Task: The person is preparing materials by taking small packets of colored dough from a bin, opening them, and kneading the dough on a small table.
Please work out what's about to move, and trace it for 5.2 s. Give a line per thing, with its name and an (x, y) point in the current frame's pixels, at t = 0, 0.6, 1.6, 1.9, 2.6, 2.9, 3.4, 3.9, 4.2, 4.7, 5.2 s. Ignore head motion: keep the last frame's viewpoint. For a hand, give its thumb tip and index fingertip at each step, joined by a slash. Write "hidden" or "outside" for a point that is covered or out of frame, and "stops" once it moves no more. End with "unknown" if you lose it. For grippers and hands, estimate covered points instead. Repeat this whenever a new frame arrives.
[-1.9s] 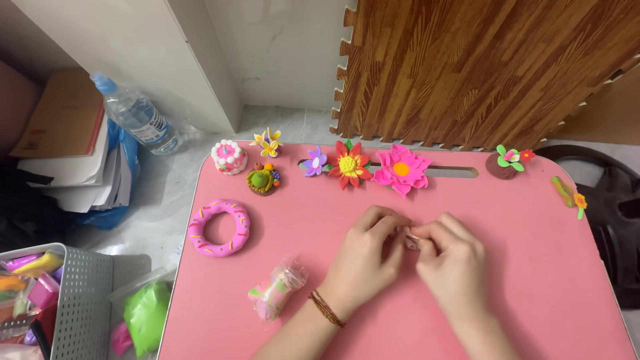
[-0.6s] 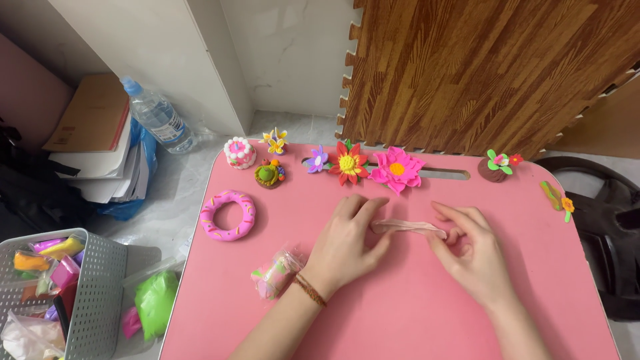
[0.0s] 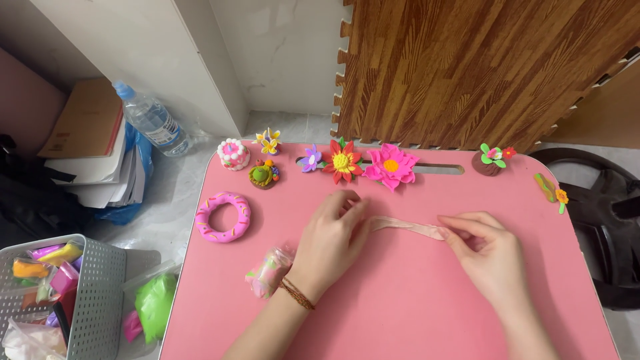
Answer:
pale pink dough: (406, 225) (428, 229) (420, 235) (429, 233) (434, 240) (431, 255) (400, 244) (416, 242) (412, 260) (421, 253) (412, 265)
left hand: (369, 224)/(368, 205) (380, 234)/(380, 223) (406, 246)/(408, 235) (398, 246)/(404, 239) (416, 236)/(429, 203) (428, 319)/(423, 247) (376, 294)/(389, 230) (340, 320)/(371, 267) (293, 315)/(326, 274) (296, 317)/(323, 283) (310, 309)/(323, 275)
right hand: (444, 235)/(441, 222) (472, 246)/(475, 230) (429, 243)/(422, 236) (448, 234)/(442, 227) (444, 216)/(450, 196) (422, 289)/(447, 236) (414, 218)/(428, 190) (384, 212)/(419, 179) (384, 241)/(422, 204) (332, 250)/(343, 206) (398, 253)/(398, 229)

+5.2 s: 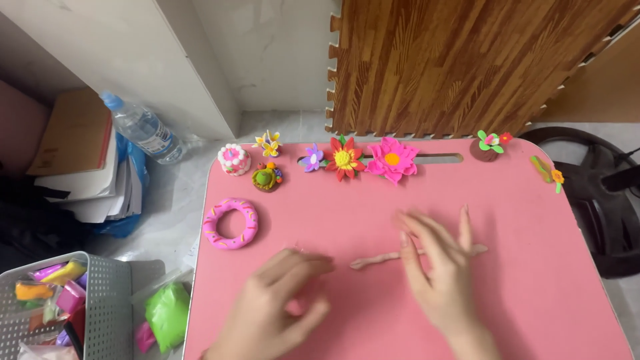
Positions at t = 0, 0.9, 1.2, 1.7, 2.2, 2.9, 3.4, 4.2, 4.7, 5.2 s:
pale pink dough: (416, 253) (413, 247) (394, 247) (428, 267) (434, 274) (426, 282) (437, 270) (417, 263) (419, 253) (438, 292)
left hand: (320, 305)/(331, 271) (381, 262)/(385, 234) (372, 238)/(374, 228) (413, 280)/(415, 268) (410, 295)/(419, 285) (416, 285)/(419, 276) (417, 285)/(421, 243) (403, 266)/(413, 246) (407, 268)/(408, 228) (419, 299)/(427, 281)
right hand: (402, 242)/(400, 219) (415, 257)/(412, 244) (420, 270)/(409, 255) (431, 264)/(425, 253) (440, 277)/(440, 263) (436, 309)/(428, 292) (441, 283)/(433, 258) (439, 286)/(442, 264) (426, 286)/(422, 272) (445, 277)/(447, 262)

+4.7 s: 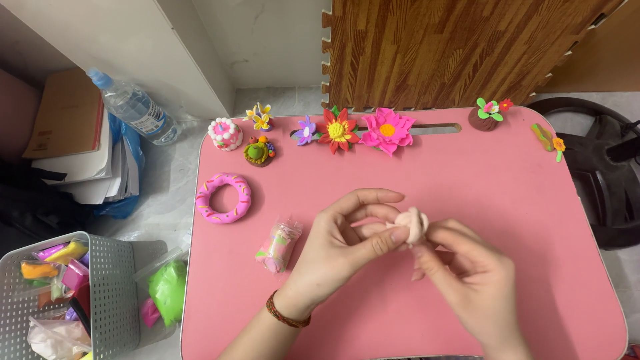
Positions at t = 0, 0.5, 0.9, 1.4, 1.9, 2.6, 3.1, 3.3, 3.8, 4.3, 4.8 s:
pale pink dough: (412, 225) (431, 262) (407, 230) (432, 248) (415, 251) (412, 196) (399, 185) (392, 188) (399, 198) (519, 174) (397, 194)
left hand: (398, 239)/(400, 200) (410, 269)/(419, 252) (394, 232)/(394, 215) (411, 254)/(419, 241) (408, 259)/(411, 247) (413, 207)/(404, 182) (411, 205)/(397, 169) (403, 193)/(395, 179) (396, 194)/(392, 189) (369, 180)/(371, 176) (414, 209)/(401, 176)
right hand: (420, 258)/(415, 244) (438, 248)/(441, 233) (414, 268)/(422, 247) (438, 253)/(425, 235) (421, 260)/(427, 243) (424, 196)/(424, 187) (406, 190)/(408, 169) (400, 202)/(403, 174) (391, 202)/(395, 185) (525, 180)/(531, 171) (404, 194)/(408, 178)

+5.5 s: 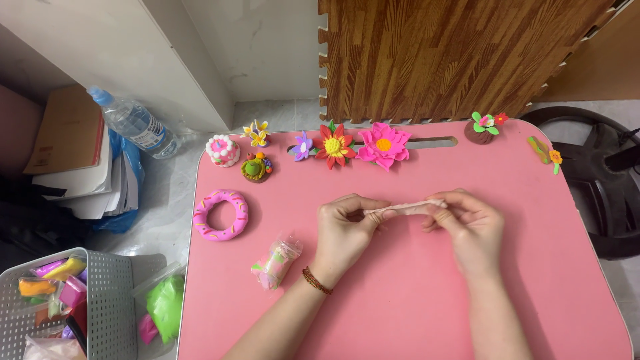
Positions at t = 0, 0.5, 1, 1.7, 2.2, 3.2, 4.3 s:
pale pink dough: (407, 208) (431, 193) (391, 195) (409, 196) (407, 199) (486, 190) (400, 205)
left hand: (392, 212)/(387, 207) (376, 201)/(379, 187) (400, 209)/(390, 192) (392, 200)/(393, 190) (391, 205)/(390, 193) (377, 201)/(378, 195) (398, 207)/(393, 197)
right hand: (430, 204)/(431, 198) (487, 194)/(490, 178) (388, 213)/(398, 193) (421, 192)/(424, 185) (419, 197)/(438, 185) (482, 187)/(482, 186) (407, 203)/(406, 194)

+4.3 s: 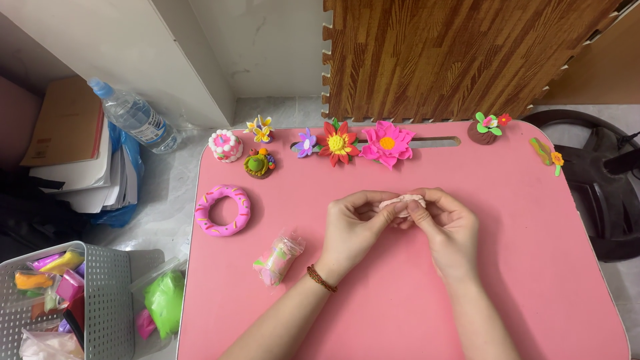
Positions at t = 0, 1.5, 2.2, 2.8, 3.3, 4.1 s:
pale pink dough: (403, 204) (411, 189) (417, 202) (397, 202) (415, 198) (403, 205)
left hand: (402, 206)/(396, 197) (393, 193)/(393, 186) (398, 209)/(398, 207) (402, 208)/(400, 191) (393, 201)/(392, 202) (398, 205)/(398, 202)
right hand: (410, 202)/(409, 193) (422, 197)/(428, 186) (432, 195)/(430, 190) (415, 199)/(406, 180) (444, 190)/(442, 196) (416, 198)/(410, 194)

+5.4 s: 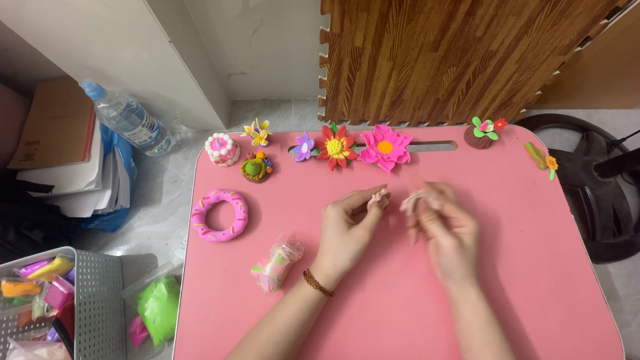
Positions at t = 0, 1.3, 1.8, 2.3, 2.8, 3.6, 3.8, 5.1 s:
pale pink dough: (414, 201) (397, 204) (398, 202) (398, 199) (401, 202) (433, 200) (433, 200) (408, 209)
right hand: (420, 199)/(415, 188) (401, 203)/(391, 194) (403, 197)/(394, 196) (403, 196)/(397, 195) (406, 197)/(398, 197) (417, 200)/(428, 188) (415, 204)/(420, 190) (411, 208)/(405, 215)

